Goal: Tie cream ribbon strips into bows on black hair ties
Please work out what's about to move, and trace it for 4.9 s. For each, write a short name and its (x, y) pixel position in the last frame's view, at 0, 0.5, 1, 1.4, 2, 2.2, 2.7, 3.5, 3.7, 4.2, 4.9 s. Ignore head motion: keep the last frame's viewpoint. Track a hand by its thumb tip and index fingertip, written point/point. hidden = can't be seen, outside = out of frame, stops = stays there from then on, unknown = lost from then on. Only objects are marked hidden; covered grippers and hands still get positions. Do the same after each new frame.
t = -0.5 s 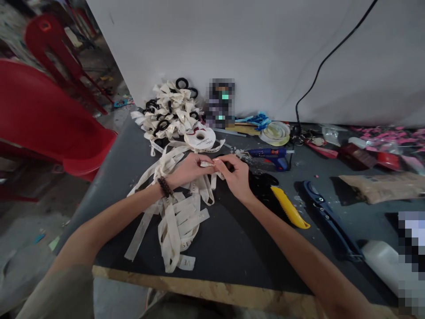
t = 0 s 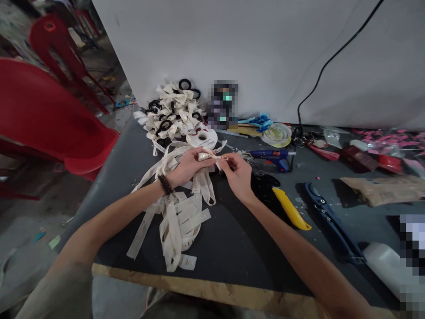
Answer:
cream ribbon strip: (214, 158) (216, 165) (205, 149) (204, 149) (205, 148) (206, 149) (206, 149) (206, 148) (205, 148) (206, 148) (213, 156)
left hand: (220, 162)/(212, 158) (222, 166)/(210, 167) (209, 147)/(199, 150) (208, 147)/(199, 150) (210, 149)/(202, 148) (210, 149)/(203, 149) (211, 148)/(202, 148) (209, 147)/(201, 148) (209, 148)/(202, 148) (209, 148)/(202, 149) (218, 158)/(211, 157)
right hand: (219, 155)/(218, 159) (219, 156)/(220, 166) (210, 125)/(215, 122) (210, 125)/(216, 126) (207, 126)/(214, 126) (203, 128)/(211, 125) (218, 123)/(218, 126) (206, 106)/(227, 100) (209, 107)/(225, 99) (213, 106)/(227, 101) (215, 153)/(214, 155)

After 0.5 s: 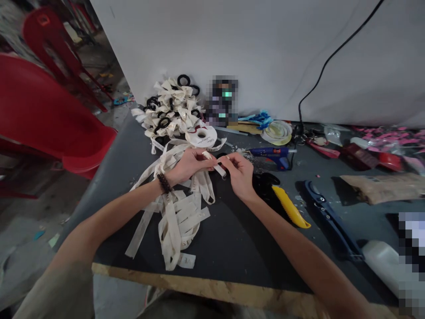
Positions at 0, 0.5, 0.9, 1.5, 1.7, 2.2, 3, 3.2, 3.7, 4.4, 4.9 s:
cream ribbon strip: (215, 163) (203, 147) (203, 146) (204, 146) (205, 147) (204, 147) (205, 146) (204, 146) (205, 146) (212, 154) (213, 155)
left hand: (221, 164)/(209, 166) (208, 144)/(198, 148) (207, 145)/(197, 148) (209, 147)/(201, 146) (209, 147)/(201, 147) (209, 146)/(200, 146) (208, 145)/(200, 146) (208, 146)/(201, 146) (208, 146)/(201, 147) (217, 156)/(210, 155) (215, 153)/(210, 154)
right hand: (218, 154)/(219, 165) (209, 122)/(214, 120) (208, 123)/(215, 124) (206, 124)/(213, 124) (202, 126)/(210, 122) (217, 120)/(217, 123) (205, 103)/(226, 97) (208, 104)/(224, 96) (212, 104)/(226, 98) (213, 151)/(213, 153) (219, 151)/(218, 154)

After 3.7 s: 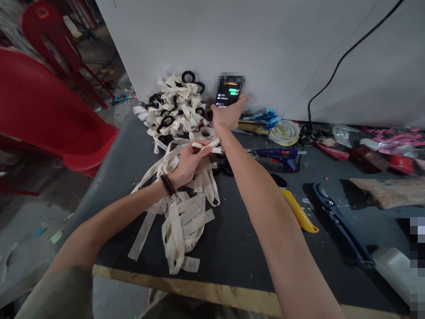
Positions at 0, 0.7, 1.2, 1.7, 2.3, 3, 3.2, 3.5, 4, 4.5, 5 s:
cream ribbon strip: (210, 146) (218, 155) (218, 155) (218, 156) (219, 156) (216, 150) (216, 149) (217, 149) (222, 154) (220, 154) (220, 159)
left hand: (213, 146)/(206, 147) (223, 157)/(215, 156) (222, 153)/(215, 155) unknown
right hand: (216, 101)/(231, 96) (220, 152)/(218, 153) (225, 151)/(224, 154) (218, 156)/(222, 151) (216, 156)/(223, 149) (217, 155)/(223, 150) (216, 156)/(223, 148) (218, 156)/(225, 146) (221, 153)/(220, 157) stops

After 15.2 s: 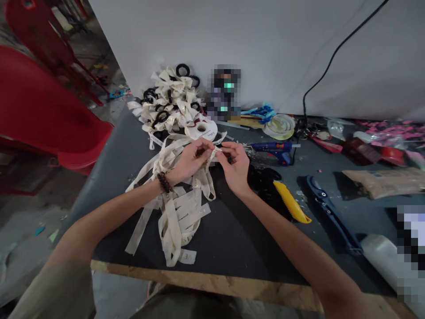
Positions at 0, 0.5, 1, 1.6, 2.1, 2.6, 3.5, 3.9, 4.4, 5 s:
cream ribbon strip: (214, 152) (212, 152) (213, 151) (222, 183) (221, 172) (219, 159) (216, 159) (210, 143) (217, 151) (219, 151)
left hand: (214, 150)/(211, 152) (216, 153)/(207, 154) (217, 150)/(205, 152) (227, 187)/(215, 181) (228, 176)/(212, 170) (222, 160)/(215, 158) (219, 161)/(207, 150) (209, 146)/(201, 140) (218, 157)/(213, 147) (215, 151)/(213, 153)
right hand: (214, 150)/(219, 146) (215, 127)/(220, 121) (203, 124)/(214, 125) (204, 125)/(213, 127) (205, 126)/(212, 126) (206, 126)/(211, 125) (206, 126)/(211, 125) (219, 121)/(212, 135) (219, 144)/(217, 151) (217, 147)/(216, 153)

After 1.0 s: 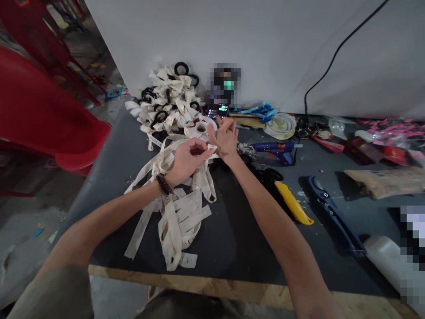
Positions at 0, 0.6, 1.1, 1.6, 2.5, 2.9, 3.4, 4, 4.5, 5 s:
cream ribbon strip: (212, 151) (222, 184) (221, 173) (218, 159) (215, 159) (209, 142) (216, 151) stops
left hand: (216, 150)/(204, 152) (227, 188)/(215, 182) (228, 177)/(211, 171) (221, 160)/(214, 158) (219, 160)/(207, 149) (208, 145)/(200, 140) (218, 156)/(212, 147) (214, 150)/(213, 152) (217, 152)/(211, 156) (217, 149)/(212, 156)
right hand: (201, 123)/(213, 124) (202, 124)/(212, 126) (204, 125)/(211, 125) (205, 125)/(210, 123) (205, 124)/(210, 123) (218, 120)/(211, 134) (219, 144)/(216, 151) (216, 146)/(215, 152) (214, 148)/(216, 147) (214, 149)/(219, 145)

